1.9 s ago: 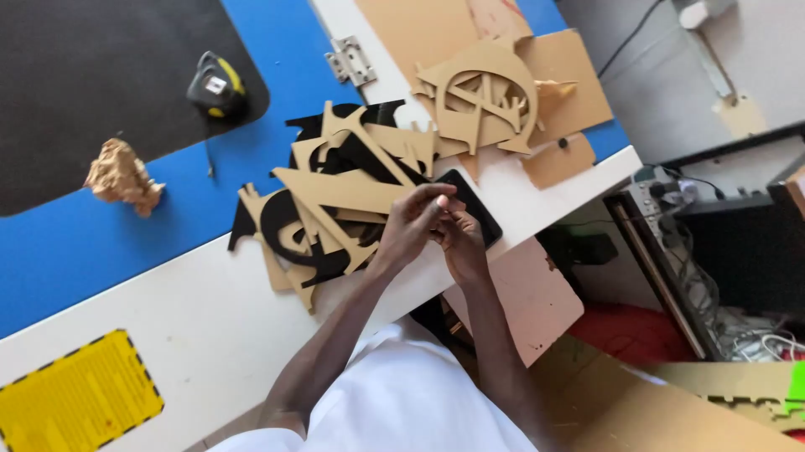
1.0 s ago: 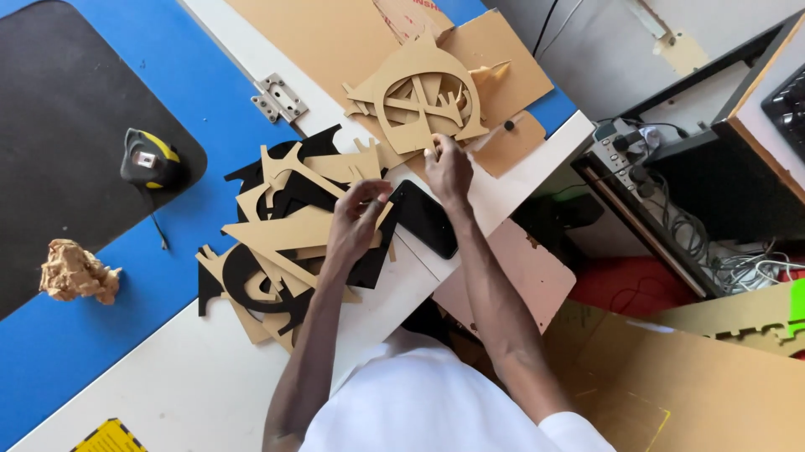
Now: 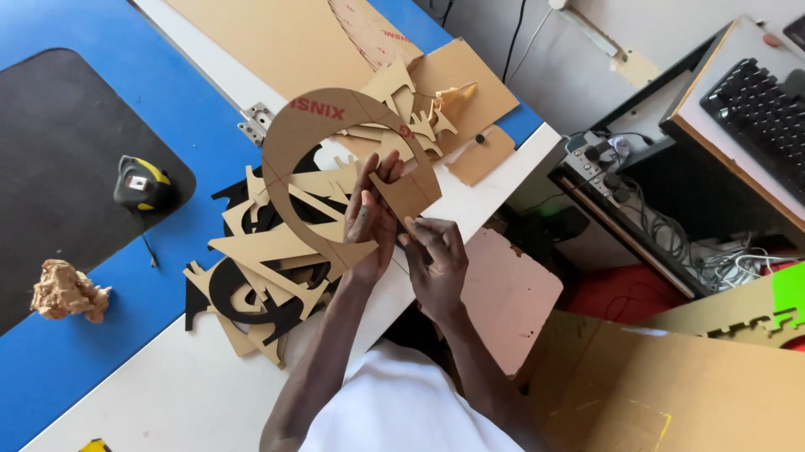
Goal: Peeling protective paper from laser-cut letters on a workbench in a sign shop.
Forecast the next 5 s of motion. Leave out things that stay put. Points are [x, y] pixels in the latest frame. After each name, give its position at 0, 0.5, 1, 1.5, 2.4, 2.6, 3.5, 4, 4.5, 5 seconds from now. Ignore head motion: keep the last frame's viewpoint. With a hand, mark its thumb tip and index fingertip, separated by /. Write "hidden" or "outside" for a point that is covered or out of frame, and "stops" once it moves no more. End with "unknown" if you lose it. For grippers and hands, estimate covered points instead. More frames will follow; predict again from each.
laser-cut acrylic letter G: [330, 110] [371, 114] [352, 118] [354, 123] [366, 126] [360, 126] [367, 167] [365, 175] [371, 155] [360, 146]
left hand: [366, 193]/[375, 157] [384, 210]/[396, 172] [381, 209]/[391, 170] [383, 211]/[392, 173] [394, 213]/[399, 176] [387, 214]/[395, 178] [386, 217]/[386, 180] [384, 221]/[379, 183] [378, 227]/[390, 195] [376, 223]/[384, 189]
right hand: [403, 233]/[405, 220] [374, 262]/[373, 251] [375, 266]/[377, 259] [378, 268]/[380, 259] [388, 272]/[387, 266] [389, 272]/[384, 267] [389, 270]/[386, 271] [393, 277]/[390, 275] [417, 266]/[410, 263] [373, 271]/[373, 267]

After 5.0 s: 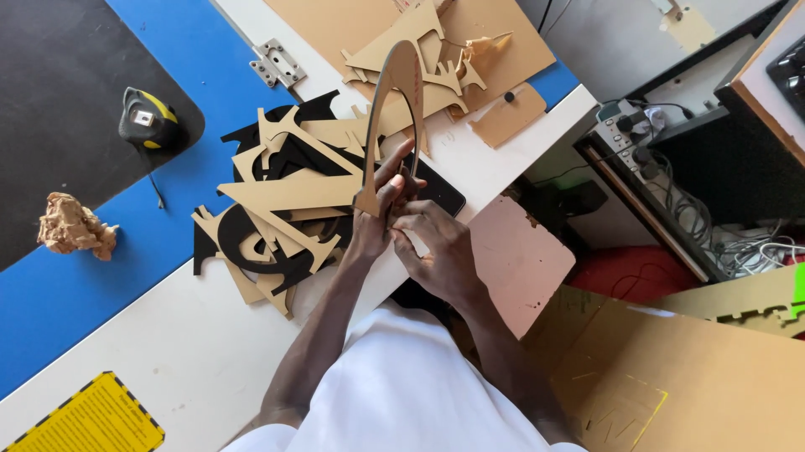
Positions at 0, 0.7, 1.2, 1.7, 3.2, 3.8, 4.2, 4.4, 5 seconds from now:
laser-cut acrylic letter G: [399, 80] [391, 83] [378, 89] [378, 91] [426, 80] [432, 84] [422, 79] [385, 88] [399, 91]
peeled brown protective paper: hidden hidden hidden hidden [397, 195] [405, 204] [475, 207] [525, 192] [407, 191]
left hand: [399, 178]/[411, 142] [395, 180]/[408, 146] [390, 182]/[399, 149] [389, 183]/[397, 150] [363, 185]/[393, 149] [367, 179]/[393, 151] [369, 170]/[383, 145] [333, 166]/[342, 141] [369, 172]/[377, 144]
right hand: [392, 229]/[393, 224] [398, 223]/[394, 222] [389, 228]/[387, 229] [404, 220]/[398, 216] [409, 208]/[414, 206] [422, 212]/[423, 214] [500, 198]/[497, 189] [548, 184]/[565, 171] [387, 213]/[390, 201]

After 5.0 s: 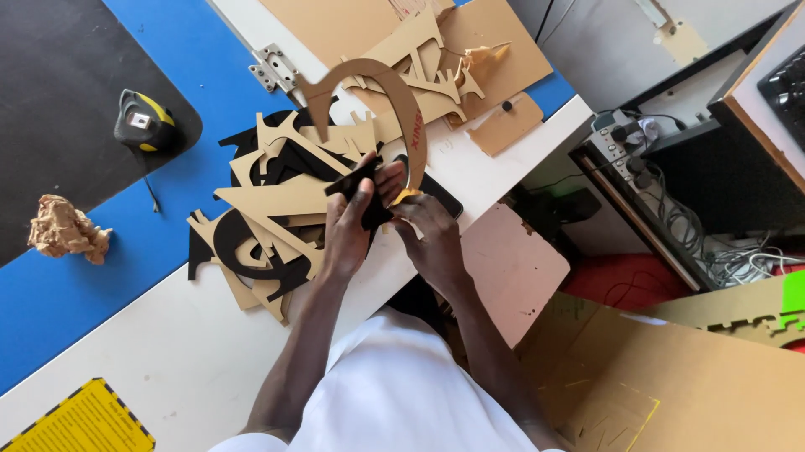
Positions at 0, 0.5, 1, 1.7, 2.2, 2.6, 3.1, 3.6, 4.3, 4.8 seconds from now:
laser-cut acrylic letter G: [398, 98] [401, 150] [459, 170] [437, 169] [475, 163] [402, 195] [374, 172] [401, 184] [451, 176] [448, 178]
peeled brown protective paper: [405, 198] [400, 210] [395, 221] [435, 227] [492, 210] [461, 209] [440, 215] [464, 204] [473, 211] [466, 216]
left hand: [367, 180]/[375, 151] [415, 215]/[424, 182] [353, 165]/[375, 158] [414, 204]/[438, 176] [432, 270]/[445, 209] [376, 207]/[417, 211] [346, 165]/[388, 164] [382, 205]/[410, 160] [411, 240]/[436, 186] [403, 243]/[426, 189]
right hand: [385, 220]/[388, 208] [413, 208]/[407, 196] [410, 216]/[394, 205] [428, 202]/[438, 211] [487, 184]/[496, 199] [453, 193]/[460, 190] [415, 215]/[429, 183] [440, 189]/[450, 158] [451, 188]/[456, 181] [446, 192]/[451, 180]

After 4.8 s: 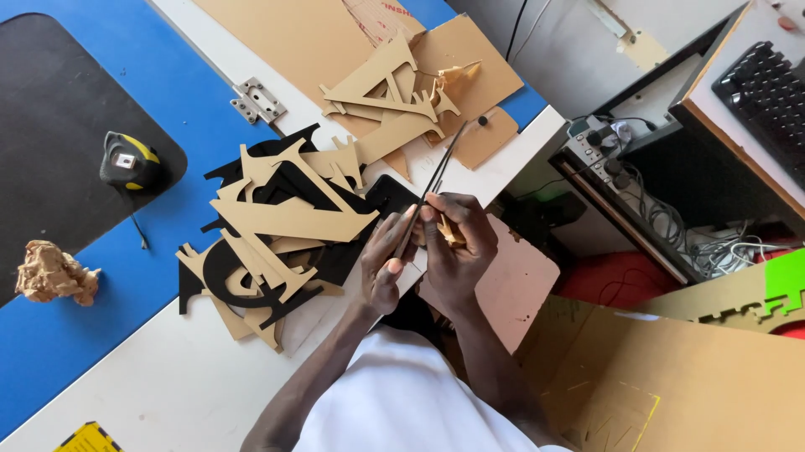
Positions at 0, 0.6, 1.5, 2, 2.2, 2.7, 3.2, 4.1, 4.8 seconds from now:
laser-cut acrylic letter G: [428, 195] [401, 201] [423, 192] [417, 191] [423, 191] [427, 189] [420, 193] stops
peeled brown protective paper: [448, 230] [433, 240] [440, 239] [440, 231] [444, 235] [445, 244] [441, 244] [440, 241] [438, 238]
left hand: [389, 260]/[409, 206] [378, 241]/[404, 195] [399, 260]/[412, 201] [388, 251]/[402, 197] [397, 255]/[409, 201] [394, 259]/[414, 203] [392, 263]/[408, 204] [395, 257]/[414, 197] [398, 256]/[415, 197]
right hand: [426, 208]/[430, 197] [418, 223]/[413, 220] [416, 219]/[418, 214] [414, 216]/[417, 200] [417, 218]/[420, 210] [417, 229]/[421, 215] [412, 225]/[417, 215] [413, 225]/[418, 216] [425, 218]/[423, 221]

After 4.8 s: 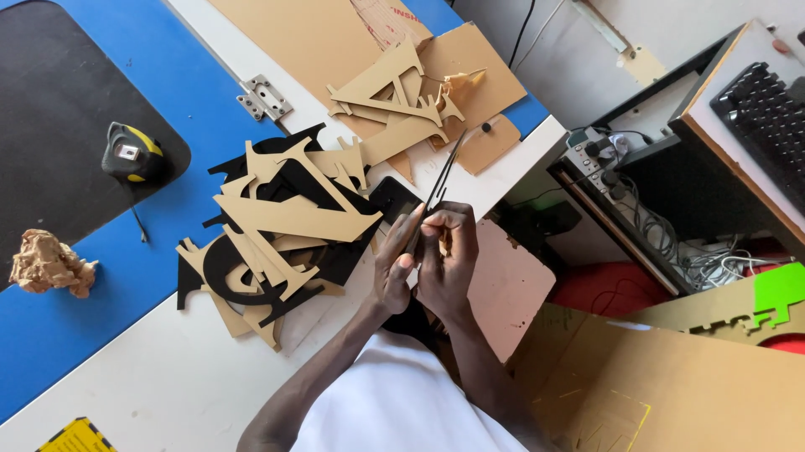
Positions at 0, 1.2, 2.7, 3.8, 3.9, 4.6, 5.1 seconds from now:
laser-cut acrylic letter G: [428, 201] [394, 195] [370, 192] [428, 196] [429, 196] [411, 197] [403, 193]
peeled brown protective paper: [444, 241] [421, 245] [444, 231] [453, 255] [454, 252] [434, 245] [432, 248]
left hand: [405, 257]/[422, 200] [381, 235]/[404, 195] [342, 196]/[378, 185] [394, 239]/[416, 196] [400, 243]/[422, 195] [387, 230]/[410, 193] [376, 233]/[396, 211]
right hand: [431, 221]/[429, 224] [402, 228]/[402, 230] [406, 216]/[408, 205] [422, 224]/[421, 220] [422, 226]/[425, 219] [419, 228]/[416, 225] [408, 227]/[403, 230]

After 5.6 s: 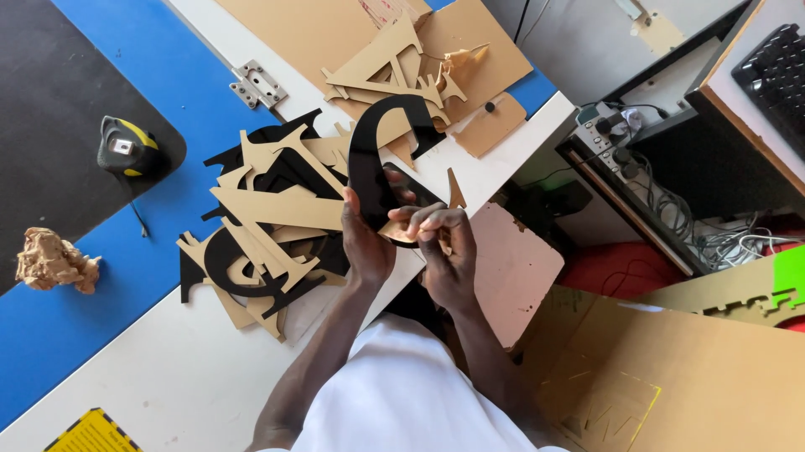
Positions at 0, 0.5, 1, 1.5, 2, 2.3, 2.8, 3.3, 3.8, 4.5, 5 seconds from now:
laser-cut acrylic letter G: [369, 176] [356, 177] [395, 173] [430, 181] [415, 179] [410, 173] [385, 160] [390, 160] [385, 164] [383, 159] [378, 156]
peeled brown protective paper: [405, 232] [420, 242] [435, 252] [451, 262] [450, 260] [445, 259] [438, 256] [433, 263] [476, 255] [431, 268] [422, 266]
left hand: [353, 194]/[385, 171] [323, 163]/[373, 160] [389, 207]/[414, 165] [413, 240]/[438, 182] [396, 228]/[431, 181] [398, 225]/[429, 178] [390, 202]/[412, 185] [403, 196]/[415, 174] [392, 196]/[404, 176] [371, 177]/[404, 166] [363, 178]/[397, 161]
right hand: [426, 227]/[423, 231] [389, 271]/[392, 232] [419, 232]/[415, 222] [425, 233]/[422, 225] [421, 236]/[425, 225] [423, 227]/[416, 228] [419, 245]/[411, 250] [431, 255]/[427, 262] [486, 236]/[488, 227] [400, 261]/[399, 263] [389, 253]/[386, 248]

